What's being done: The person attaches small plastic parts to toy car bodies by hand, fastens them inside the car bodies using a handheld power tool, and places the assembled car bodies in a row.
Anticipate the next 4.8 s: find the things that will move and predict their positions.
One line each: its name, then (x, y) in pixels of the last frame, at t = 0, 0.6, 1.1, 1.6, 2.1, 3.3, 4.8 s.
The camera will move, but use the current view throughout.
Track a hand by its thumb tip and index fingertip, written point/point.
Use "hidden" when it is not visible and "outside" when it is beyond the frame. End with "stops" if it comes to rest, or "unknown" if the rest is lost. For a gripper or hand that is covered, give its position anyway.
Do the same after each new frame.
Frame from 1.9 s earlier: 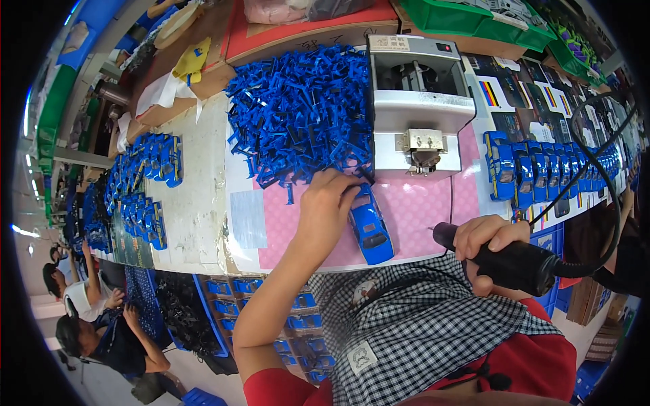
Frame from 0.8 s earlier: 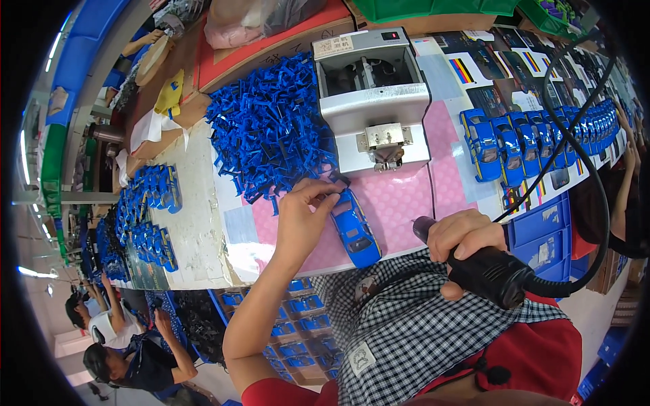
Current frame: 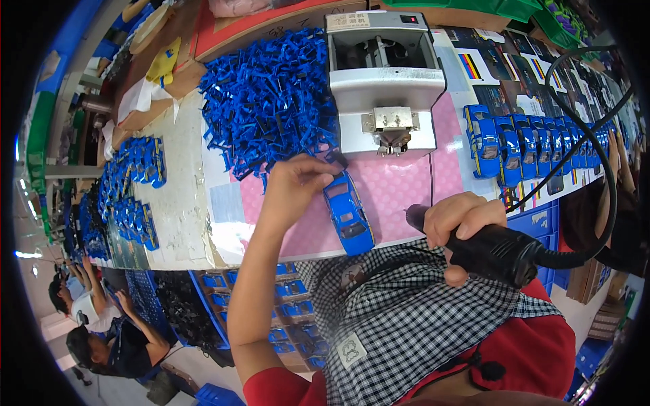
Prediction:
black electric screwdriver: (481, 247) (480, 254) (466, 249) (471, 265) (526, 231) (418, 134) (463, 164)
blue toy car body: (347, 212) (347, 216) (346, 212) (353, 212) (372, 237) (382, 226) (383, 226)
left hand: (329, 177)/(332, 169) (331, 179)/(333, 172) (329, 173)/(334, 167) (366, 220)/(342, 178) (355, 208)/(373, 194) (371, 194)/(387, 183) (374, 194)/(389, 184)
right hand: (438, 285)/(465, 230) (445, 293)/(472, 241) (431, 281)/(459, 232) (428, 287)/(456, 246) (490, 297)/(512, 206) (351, 186)/(369, 129) (429, 196)/(447, 129)

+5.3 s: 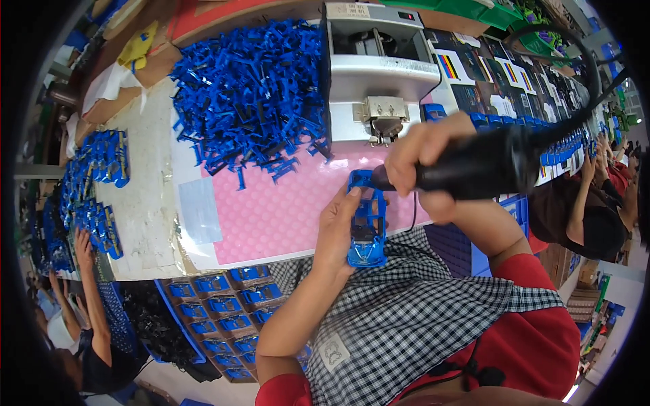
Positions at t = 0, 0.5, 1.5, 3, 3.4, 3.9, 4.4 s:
black electric screwdriver: (465, 167) (482, 200) (517, 247) (483, 244) (476, 244) (464, 230) (461, 244)
blue toy car body: (367, 219) (155, 216) hidden hidden hidden hidden hidden
small blue plastic spoiler: hidden hidden hidden (243, 190) (252, 211) (240, 204) (246, 203)
left hand: (358, 188)/(371, 184) (173, 221)/(147, 197) (303, 197)/(306, 158) (247, 192)/(242, 185) (262, 207)/(250, 195) (249, 198)/(241, 190) (254, 200)/(246, 194)
right hand: (435, 223)/(430, 156) (490, 211)/(483, 174) (493, 282)/(514, 233) (441, 278)/(467, 232) (434, 261)/(457, 231) (422, 253)/(442, 211) (422, 263)/(436, 237)

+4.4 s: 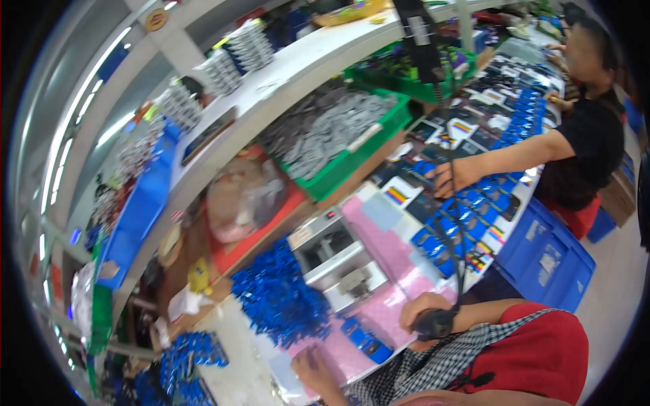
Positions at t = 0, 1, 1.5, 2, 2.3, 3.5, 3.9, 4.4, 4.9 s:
black electric screwdriver: (433, 323) (426, 335) (419, 347) (418, 324) (424, 322) (419, 321) (377, 295) (344, 298) (345, 304)
blue toy car body: (366, 340) (366, 340) (366, 340) (366, 340) (366, 340) (369, 344) (368, 344) (386, 343) (385, 343)
small blue plastic spoiler: (311, 357) (310, 362) (313, 353) (312, 353) (337, 321) (347, 323) hidden hidden hidden
left hand: (315, 354)/(309, 352) (313, 356)/(307, 354) (320, 353)/(303, 348) (315, 355)/(307, 349) (335, 334)/(332, 328) (355, 330)/(352, 324) (374, 344)/(351, 327) (373, 330)/(374, 316) (369, 330)/(375, 316)
right hand: (408, 349)/(408, 330) (403, 357)/(398, 333) (403, 362)/(397, 344) (417, 352)/(412, 314) (420, 352)/(414, 316) (413, 352)/(403, 319) (394, 333)/(371, 280) (342, 317)/(339, 277) (336, 326)/(338, 293)

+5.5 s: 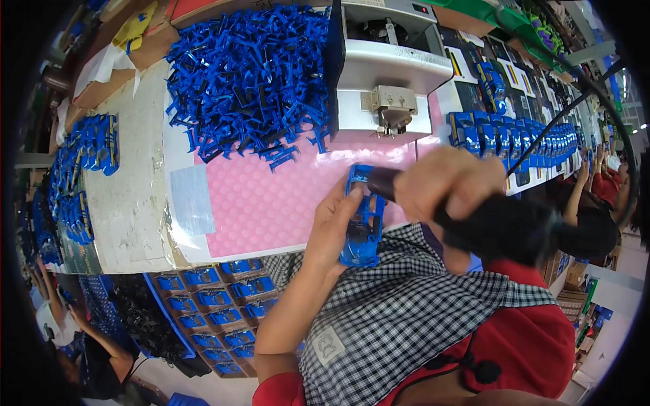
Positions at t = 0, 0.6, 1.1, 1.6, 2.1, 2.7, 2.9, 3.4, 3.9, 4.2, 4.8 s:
black electric screwdriver: (477, 216) (514, 134) (482, 151) (476, 150) (477, 171) (486, 221) (492, 236) (518, 249) (530, 237) (509, 241) (490, 244)
blue toy car body: (363, 216) (360, 215) (361, 215) (362, 217) (355, 223) (78, 224) hidden hidden hidden hidden hidden
blue toy car body: (464, 133) (464, 133) (464, 133) (464, 133) (464, 133) (464, 133) (464, 133) (471, 155) (376, 206) (337, 205) (333, 205)
left hand: (357, 186)/(368, 175) (354, 185)/(364, 175) (354, 185)/(366, 174) (359, 188)/(368, 174) (353, 199)/(352, 180) (97, 203)/(78, 194) (109, 182)/(80, 178) (461, 187)/(481, 133) (374, 244)/(393, 179) (337, 223)/(328, 168) (274, 175)/(269, 164)
right hand: (458, 280)/(458, 206) (544, 163)/(503, 90) (464, 194)/(458, 122) (464, 186)/(455, 120) (469, 229)/(455, 166) (475, 254)/(486, 200) (463, 276)/(484, 227) (490, 264)/(517, 238) (516, 268)/(530, 231) (495, 285)/(514, 236) (454, 278)/(488, 234)

